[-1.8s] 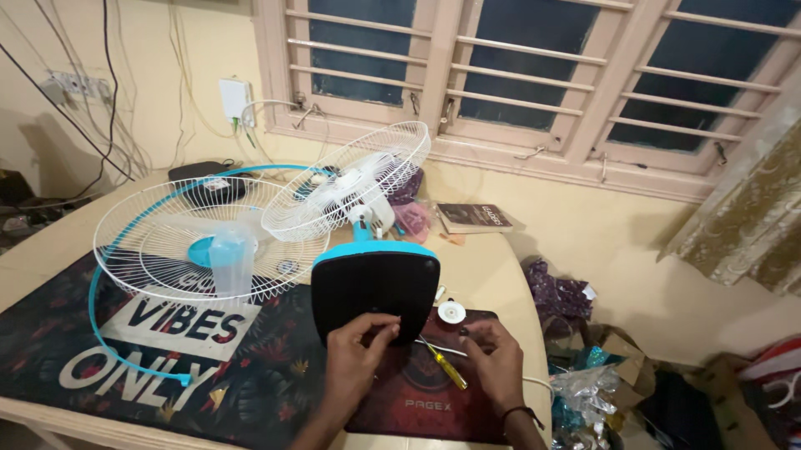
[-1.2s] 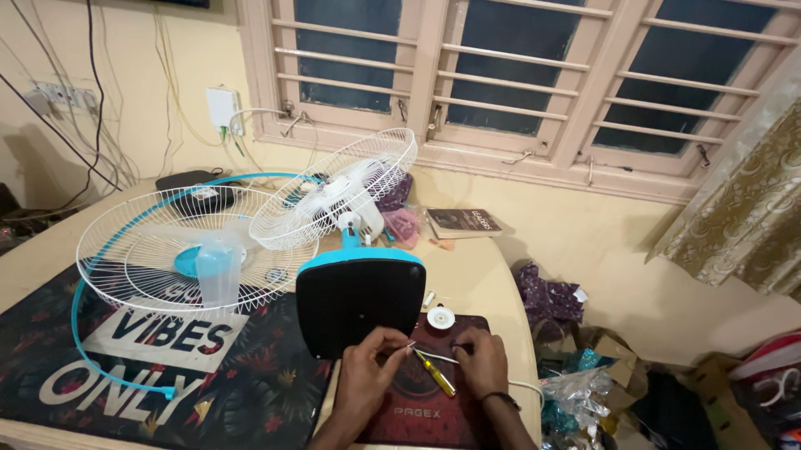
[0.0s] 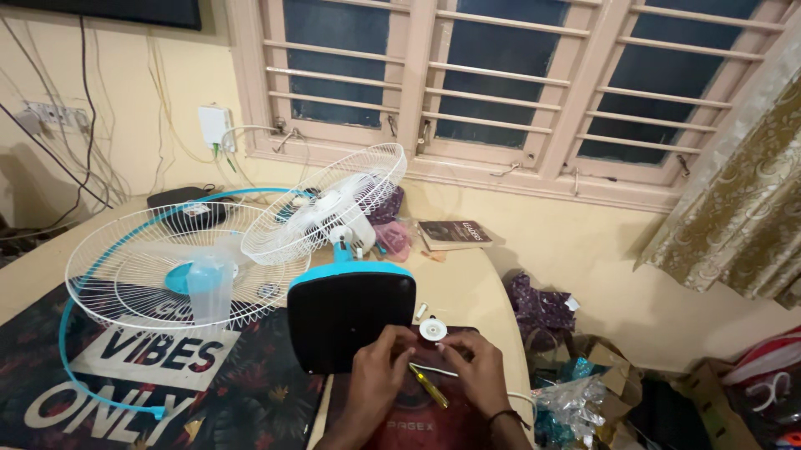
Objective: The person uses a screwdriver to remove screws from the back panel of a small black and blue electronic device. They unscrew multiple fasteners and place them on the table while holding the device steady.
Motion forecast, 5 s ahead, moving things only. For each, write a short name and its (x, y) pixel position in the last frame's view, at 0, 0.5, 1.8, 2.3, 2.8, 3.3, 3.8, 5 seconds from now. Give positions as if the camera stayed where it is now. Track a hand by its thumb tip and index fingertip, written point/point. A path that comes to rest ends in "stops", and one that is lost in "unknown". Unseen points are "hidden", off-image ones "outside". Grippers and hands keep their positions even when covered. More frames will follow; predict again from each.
yellow-handled screwdriver: (427, 385) (427, 385) (415, 373) (434, 344) (418, 361) (363, 385) (351, 397) (342, 389)
left hand: (412, 349)/(408, 338) (387, 345)/(385, 331) (281, 318)/(266, 307) (288, 337)/(283, 329) (325, 356)/(313, 337) (333, 347)/(319, 334) (329, 345)/(322, 325) (311, 340)/(315, 326)
right hand: (444, 349)/(445, 344) (441, 361)/(441, 358) (417, 383)/(425, 353) (433, 346)/(437, 337) (417, 364)/(427, 350) (372, 395)/(371, 376) (358, 401)/(353, 380) (348, 398)/(345, 383)

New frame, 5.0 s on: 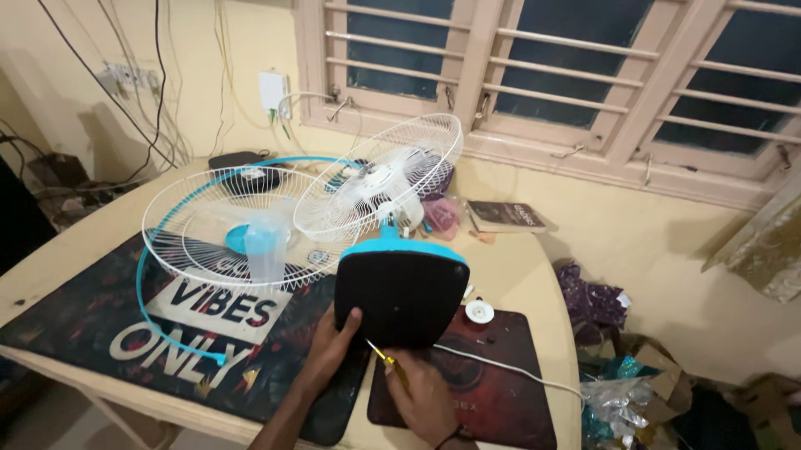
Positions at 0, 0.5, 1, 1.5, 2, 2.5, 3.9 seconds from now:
blue and white table fan with black base: (398, 256) (399, 256) (402, 255) (405, 253) (405, 253) (405, 255) (397, 239)
yellow-handled screwdriver: (388, 361) (393, 358) (375, 368) (368, 369) (367, 372) (365, 374) (360, 357)
right hand: (391, 370)/(389, 355) (394, 366)/(392, 352) (377, 375)/(378, 362) (369, 382)/(367, 370) (370, 376)/(365, 359) (371, 382)/(364, 355) (361, 373)/(365, 338)

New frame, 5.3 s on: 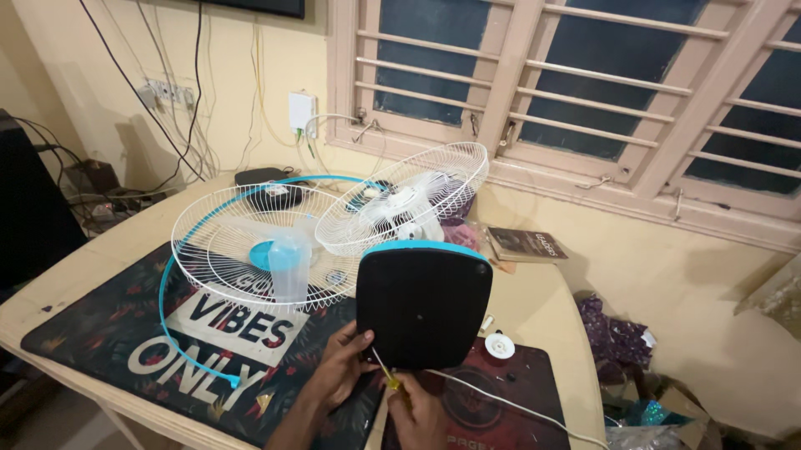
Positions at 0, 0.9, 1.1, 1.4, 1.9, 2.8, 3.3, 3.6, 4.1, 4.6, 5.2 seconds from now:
blue and white table fan with black base: (419, 266) (420, 265) (421, 263) (418, 263) (416, 262) (414, 264) (416, 266) (418, 264) (433, 251) (432, 241) (430, 241)
yellow-handled screwdriver: (392, 380) (401, 379) (400, 379) (401, 379) (393, 383) (394, 388) (390, 395) (391, 393) (412, 372) (425, 367) (430, 369)
left hand: (371, 332)/(380, 321) (370, 333)/(378, 325) (370, 333)/(378, 322) (370, 332)/(377, 322) (368, 332)/(378, 321) (368, 332)/(377, 323) (370, 331)/(378, 320) (371, 331)/(380, 323) (383, 310)/(389, 304) (381, 293)/(398, 290) (376, 292)/(395, 281)
right hand: (395, 393)/(390, 377) (402, 390)/(401, 372) (403, 395)/(401, 377) (403, 392)/(399, 386) (397, 397)/(394, 382) (395, 403)/(394, 378) (392, 404)/(388, 392) (391, 403)/(387, 393) (413, 386)/(419, 377) (425, 376)/(433, 373) (428, 377)/(434, 359)

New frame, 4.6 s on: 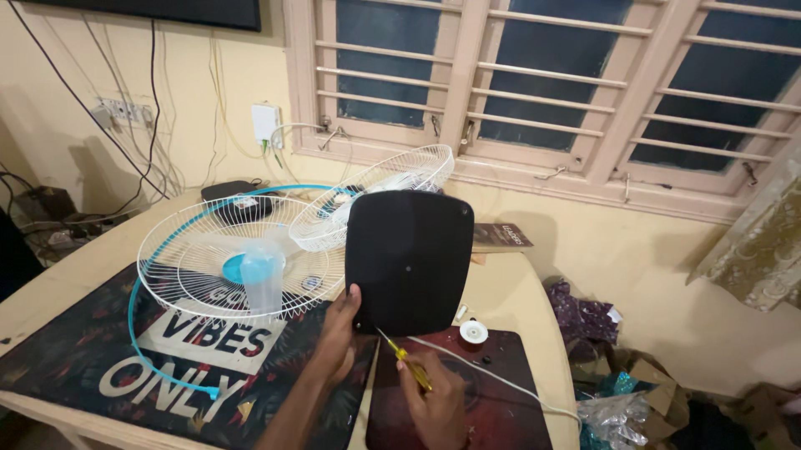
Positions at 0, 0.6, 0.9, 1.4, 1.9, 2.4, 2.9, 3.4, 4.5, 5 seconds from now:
yellow-handled screwdriver: (402, 354) (406, 354) (401, 356) (403, 351) (400, 360) (400, 364) (388, 370) (393, 365) (378, 369) (376, 367)
right hand: (402, 362)/(409, 359) (404, 361)/(409, 345) (400, 363)/(405, 347) (403, 356)/(406, 342) (403, 371)/(406, 349) (404, 379)/(408, 353) (396, 382)/(394, 359) (397, 378)/(397, 354) (387, 380)/(383, 358) (384, 377)/(380, 355)

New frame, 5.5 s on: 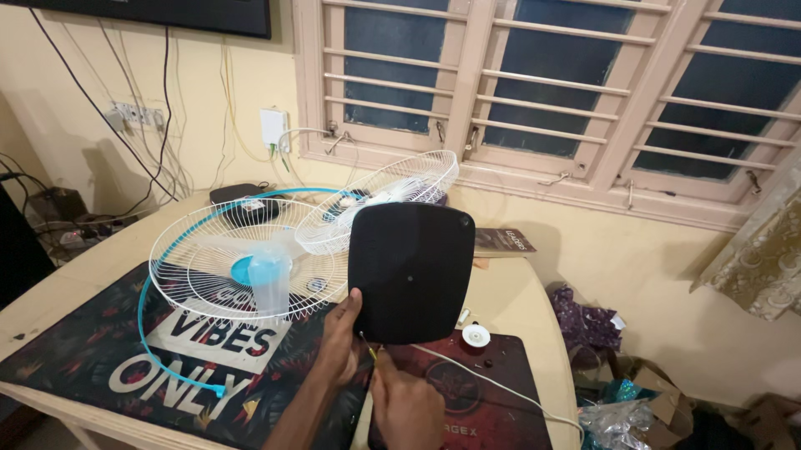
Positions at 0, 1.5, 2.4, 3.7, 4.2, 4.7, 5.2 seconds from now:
right hand: (377, 375)/(380, 348) (377, 366)/(383, 361) (388, 377)/(389, 353) (384, 362)/(380, 356) (389, 373)/(383, 336) (375, 375)/(380, 347) (377, 369)/(367, 364)

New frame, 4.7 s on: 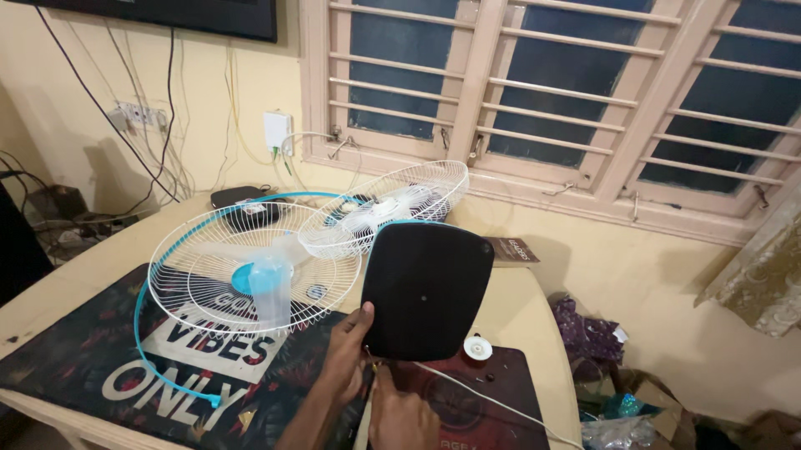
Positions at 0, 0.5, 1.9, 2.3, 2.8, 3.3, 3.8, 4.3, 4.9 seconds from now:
right hand: (376, 390)/(381, 360) (378, 383)/(368, 377) (386, 385)/(384, 356) (389, 384)/(381, 373) (390, 380)/(379, 371) (390, 372)/(385, 367) (388, 388)/(388, 348) (391, 383)/(388, 350) (392, 378)/(375, 376)

